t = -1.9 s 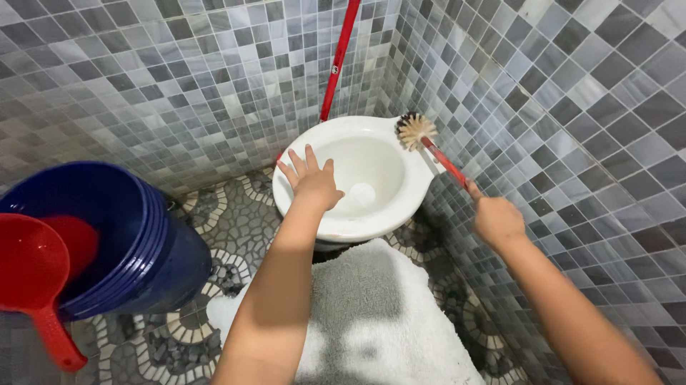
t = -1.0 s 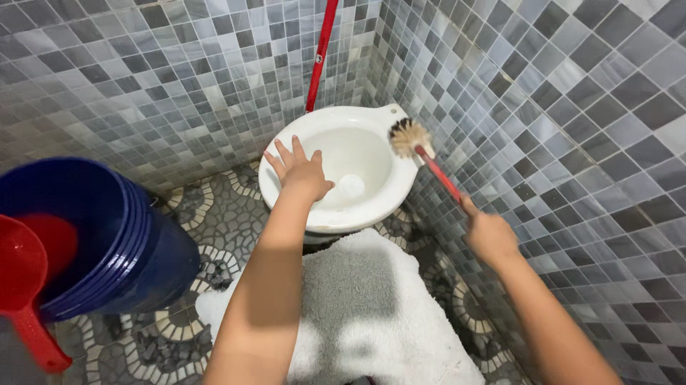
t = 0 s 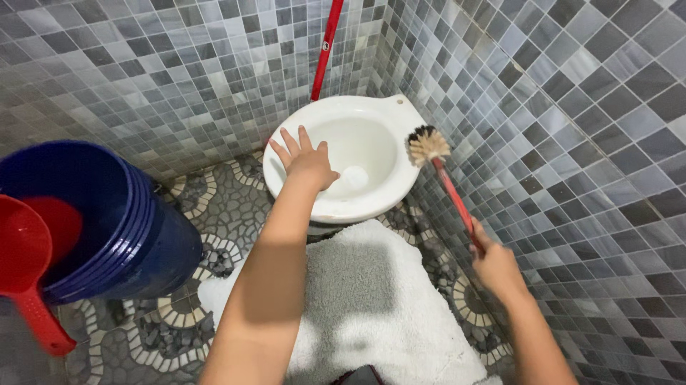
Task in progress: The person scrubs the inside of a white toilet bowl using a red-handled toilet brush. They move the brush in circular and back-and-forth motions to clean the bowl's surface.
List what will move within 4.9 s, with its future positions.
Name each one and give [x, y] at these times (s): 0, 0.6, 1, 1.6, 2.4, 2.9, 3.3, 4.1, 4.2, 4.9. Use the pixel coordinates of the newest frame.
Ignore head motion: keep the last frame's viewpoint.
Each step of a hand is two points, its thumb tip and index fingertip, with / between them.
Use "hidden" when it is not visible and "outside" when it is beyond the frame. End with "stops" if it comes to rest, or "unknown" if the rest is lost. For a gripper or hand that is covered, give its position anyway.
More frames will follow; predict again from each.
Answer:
red-handled toilet brush: [453, 195] [435, 141] [463, 206] [430, 142] [450, 214] [430, 142] [446, 188] [429, 137] [430, 140] [448, 184]
right hand: [472, 248]/[473, 216] [450, 180]/[452, 154] [480, 259]/[486, 231] [444, 180]/[446, 156] [469, 272]/[474, 241] [442, 184]/[446, 159] [463, 236]/[465, 206] [440, 178]/[444, 154] [441, 179]/[445, 154] [463, 230]/[466, 202]

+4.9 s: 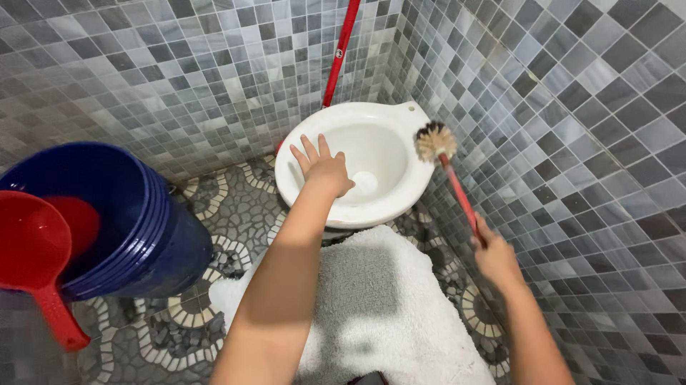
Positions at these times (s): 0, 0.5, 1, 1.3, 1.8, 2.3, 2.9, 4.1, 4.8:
red-handled toilet brush: [459, 192] [446, 152] [460, 213] [450, 167] [451, 176] [459, 193] [447, 167] [458, 180] [462, 177]
right hand: [473, 240]/[477, 212] [459, 193]/[462, 169] [476, 267]/[481, 239] [461, 210]/[465, 184] [467, 221]/[470, 194] [476, 243]/[480, 213] [460, 212]/[464, 186] [479, 230]/[481, 201] [479, 222]/[482, 195]

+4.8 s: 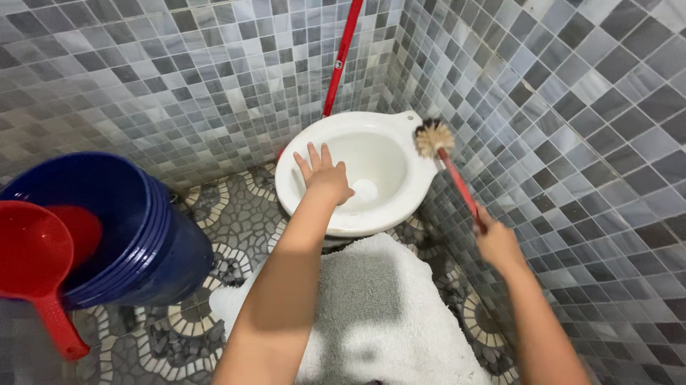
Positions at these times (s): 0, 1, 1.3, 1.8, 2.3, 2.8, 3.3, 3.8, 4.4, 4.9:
red-handled toilet brush: [459, 183] [461, 196] [441, 154] [467, 215] [442, 161] [451, 197] [441, 186] [454, 177] [450, 176] [443, 173]
left hand: [352, 195]/[338, 171] [357, 196]/[345, 162] [355, 197]/[336, 159] [363, 199]/[345, 165] [361, 203]/[342, 169] [364, 206]/[345, 174] stops
right hand: [476, 228]/[479, 201] [474, 242]/[476, 216] [456, 194]/[457, 169] [487, 266]/[490, 236] [455, 198]/[459, 173] [469, 245]/[470, 217] [460, 229]/[461, 204] [470, 220]/[470, 195] [464, 219]/[467, 192] [454, 213]/[457, 189]

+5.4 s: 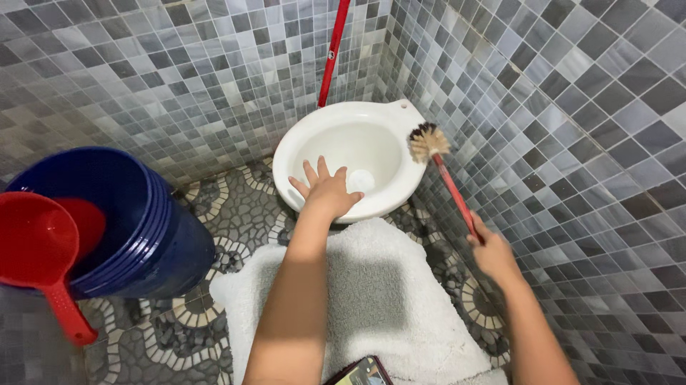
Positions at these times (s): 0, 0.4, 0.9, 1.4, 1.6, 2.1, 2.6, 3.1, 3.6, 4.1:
red-handled toilet brush: [453, 190] [432, 141] [457, 192] [437, 153] [430, 140] [453, 198] [436, 145] [456, 183] [429, 156] [337, 171]
right hand: [468, 237]/[473, 209] [441, 180]/[446, 156] [472, 240]/[476, 213] [448, 190]/[452, 166] [442, 179]/[446, 156] [470, 248]/[475, 223] [445, 183]/[451, 160] [472, 227]/[476, 205] [439, 194]/[443, 170] [369, 201]/[360, 180]

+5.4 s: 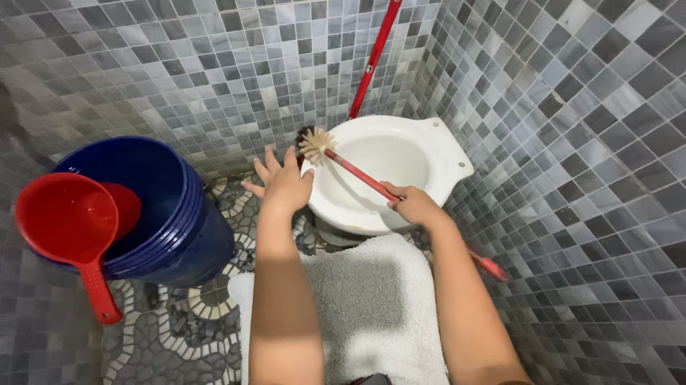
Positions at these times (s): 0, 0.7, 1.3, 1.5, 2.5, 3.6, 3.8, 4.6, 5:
red-handled toilet brush: [361, 175] [450, 156] [362, 181] [364, 188] [374, 157] [425, 154] [387, 158] [435, 155] [394, 161]
left hand: [312, 172]/[290, 148] [315, 174]/[294, 151] [316, 175]/[296, 151] [317, 176]/[297, 152] [321, 174]/[301, 151] [319, 176]/[300, 153] [320, 176]/[300, 153] [318, 175]/[298, 153] [323, 175]/[303, 152]
right hand: [390, 205]/[383, 184] [446, 195]/[456, 175] [391, 212]/[383, 193] [397, 215]/[386, 198] [395, 195]/[392, 174] [429, 192]/[435, 173] [401, 194]/[403, 176] [435, 193]/[443, 176] [407, 198]/[410, 178]

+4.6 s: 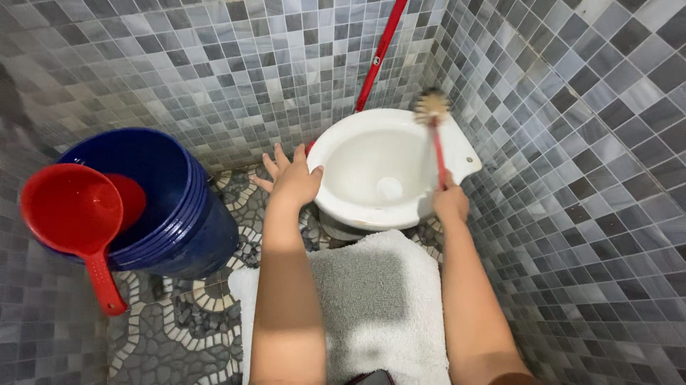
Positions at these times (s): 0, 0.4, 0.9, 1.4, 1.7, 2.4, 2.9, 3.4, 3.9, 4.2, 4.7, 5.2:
red-handled toilet brush: [438, 151] [396, 156] [371, 163] [443, 152] [382, 159] [406, 142] [374, 152] [380, 151] [417, 152] [360, 172] [407, 162] [401, 167]
right hand: [438, 189]/[446, 172] [409, 194]/[412, 174] [395, 197]/[392, 176] [443, 190]/[451, 170] [399, 193]/[400, 172] [416, 179]/[419, 160] [391, 186]/[389, 167] [398, 188]/[398, 167] [419, 190]/[424, 178] [391, 205]/[385, 184] [424, 201]/[427, 179] [419, 207]/[421, 185]

